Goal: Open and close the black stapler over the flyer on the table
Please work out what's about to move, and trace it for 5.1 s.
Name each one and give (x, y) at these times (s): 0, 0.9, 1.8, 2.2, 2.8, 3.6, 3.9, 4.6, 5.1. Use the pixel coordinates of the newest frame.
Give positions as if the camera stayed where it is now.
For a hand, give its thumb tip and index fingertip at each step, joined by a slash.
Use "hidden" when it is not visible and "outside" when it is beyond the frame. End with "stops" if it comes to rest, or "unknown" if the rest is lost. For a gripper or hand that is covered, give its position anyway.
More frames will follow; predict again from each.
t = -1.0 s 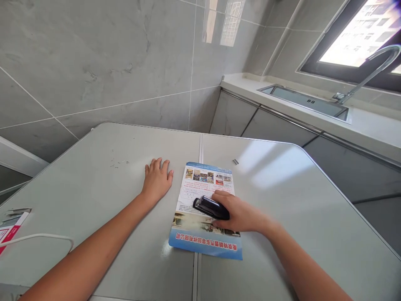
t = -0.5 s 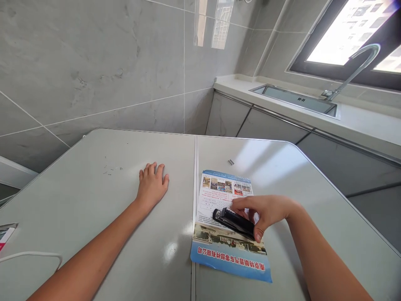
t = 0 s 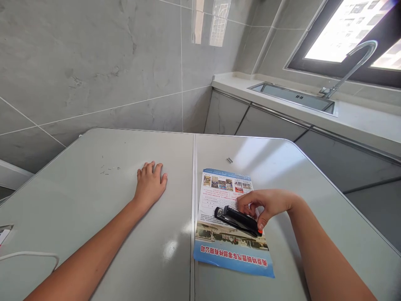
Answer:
black stapler with orange button: (238, 221) (240, 221) (240, 221) (240, 221) (240, 222) (238, 228) (239, 233) (243, 233) (236, 236)
blue and white printed flyer: (231, 217) (231, 217) (231, 217) (231, 217) (231, 217) (231, 217) (231, 217) (235, 219) (225, 226)
left hand: (164, 174)/(161, 167) (164, 174)/(162, 167) (165, 174)/(162, 167) (164, 174)/(162, 167) (164, 174)/(162, 167) (195, 198)/(200, 184) (196, 195)/(200, 182) (205, 184)/(207, 177) (188, 186)/(188, 182)
right hand: (265, 236)/(248, 219) (259, 216)/(249, 208) (251, 166)/(255, 171) (251, 166)/(255, 171) (264, 233)/(237, 207) (257, 236)/(228, 231) (260, 238)/(232, 233) (265, 235)/(239, 234) (253, 233)/(231, 235)

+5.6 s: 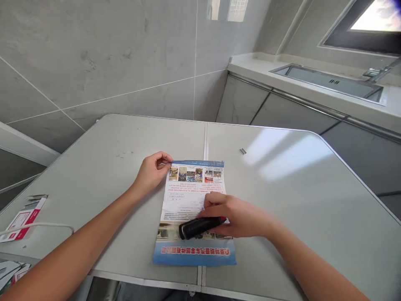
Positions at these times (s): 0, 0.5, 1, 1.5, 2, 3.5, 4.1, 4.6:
black stapler with orange button: (202, 226) (169, 223) (157, 225) stops
blue and white printed flyer: (195, 208) (168, 210) (162, 212) stops
small strip of metal staples: (242, 151) (242, 151) (242, 151) (242, 155) (233, 167) (178, 148) stops
left hand: (172, 164)/(171, 162) (157, 165)/(159, 157) (158, 165)/(164, 161) (158, 165)/(164, 162) (160, 163)/(164, 163) stops
right hand: (212, 231)/(197, 222) (197, 232)/(181, 223) (216, 190)/(211, 190) (239, 168)/(237, 161) (234, 168)/(232, 168) (224, 169)/(224, 170) (227, 173)/(226, 174) (228, 173)/(227, 174)

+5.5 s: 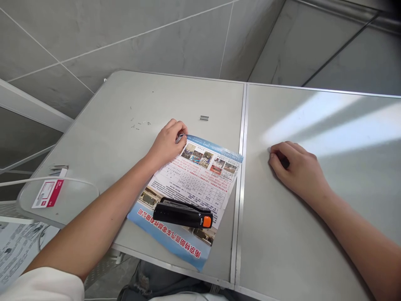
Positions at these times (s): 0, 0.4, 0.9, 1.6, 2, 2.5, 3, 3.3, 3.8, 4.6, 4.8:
right hand: (274, 158)/(272, 159) (273, 158)/(272, 159) (274, 158)/(273, 159) (266, 166)/(263, 167) (241, 205)/(230, 205) (231, 207)/(226, 207) (235, 206)/(229, 206) (239, 196)/(227, 193) (242, 182)/(231, 176) (248, 174)/(232, 168) (251, 173)/(233, 166)

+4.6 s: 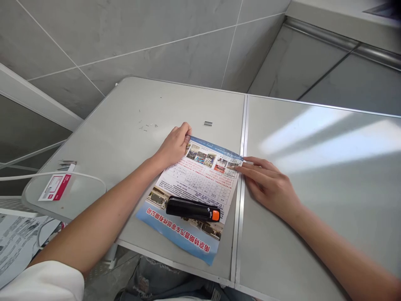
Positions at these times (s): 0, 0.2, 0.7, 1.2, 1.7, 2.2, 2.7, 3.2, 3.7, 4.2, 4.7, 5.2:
blue and white printed flyer: (193, 194) (193, 194) (193, 193) (193, 194) (193, 196) (194, 201) (194, 200) (202, 198) (213, 193) (227, 191) (239, 182) (246, 187)
left hand: (187, 136)/(189, 139) (187, 137)/(189, 139) (187, 137)/(189, 139) (192, 139)/(194, 143) (191, 142)/(192, 147) (195, 144)/(196, 149) (197, 141)/(197, 147) (198, 139)/(197, 145) (200, 143)/(200, 145) (206, 147)/(202, 150) (212, 170)/(218, 164) (215, 185)/(224, 172)
right hand: (249, 175)/(234, 169) (251, 175)/(235, 167) (249, 178)/(234, 169) (251, 178)/(238, 177) (253, 166)/(246, 163) (253, 164)/(244, 164) (252, 165)/(248, 167) (247, 170)/(247, 169) (256, 160)/(259, 159) (266, 155)/(268, 152) (278, 151)/(274, 147) (279, 202)/(268, 182)

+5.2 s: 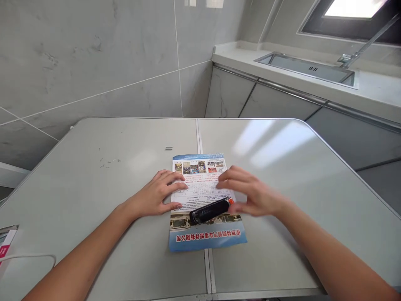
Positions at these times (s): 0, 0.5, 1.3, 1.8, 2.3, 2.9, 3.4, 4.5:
black stapler with orange button: (211, 211) (208, 194) (208, 193) (209, 193) (209, 194) (207, 193) (210, 194) (210, 197)
left hand: (182, 204)/(189, 190) (184, 207)/(190, 189) (191, 200)/(188, 193) (191, 200)/(189, 193) (192, 200)/(188, 194) (192, 202)/(189, 186) (188, 192)/(191, 181) (183, 205)/(183, 211)
right hand: (224, 204)/(216, 190) (210, 201)/(205, 190) (231, 190)/(225, 193) (229, 189)/(243, 200) (229, 192)/(246, 200) (212, 197)/(209, 188) (218, 203)/(211, 213) (213, 202)/(210, 195)

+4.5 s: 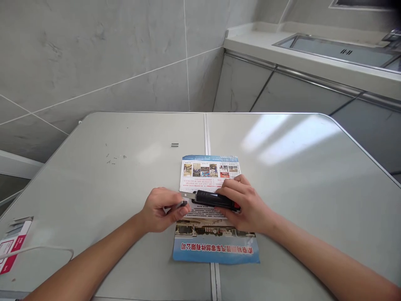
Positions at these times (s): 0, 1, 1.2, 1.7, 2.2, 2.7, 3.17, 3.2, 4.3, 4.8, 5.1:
small strip of metal staples: (175, 145) (175, 145) (175, 145) (175, 145) (175, 145) hidden hidden hidden (182, 200) stops
small strip of metal staples: (184, 203) (204, 237) (204, 236) (234, 183) (250, 154) (244, 150) stops
left hand: (188, 209)/(187, 215) (197, 252)/(192, 249) (196, 247)/(192, 246) (193, 242)/(191, 233) (166, 164)/(167, 163) (170, 152)/(177, 150) (178, 170)/(177, 162) (179, 174)/(178, 162) (190, 203)/(192, 204) (187, 204)/(192, 204) (171, 195)/(182, 201)
right hand: (220, 206)/(217, 198) (208, 262)/(204, 259) (206, 257)/(203, 254) (226, 238)/(218, 239) (255, 154)/(250, 150) (249, 154)/(244, 151) (253, 156)/(245, 152) (253, 157)/(245, 154) (231, 195)/(221, 200) (226, 199)/(219, 196) (214, 209)/(207, 197)

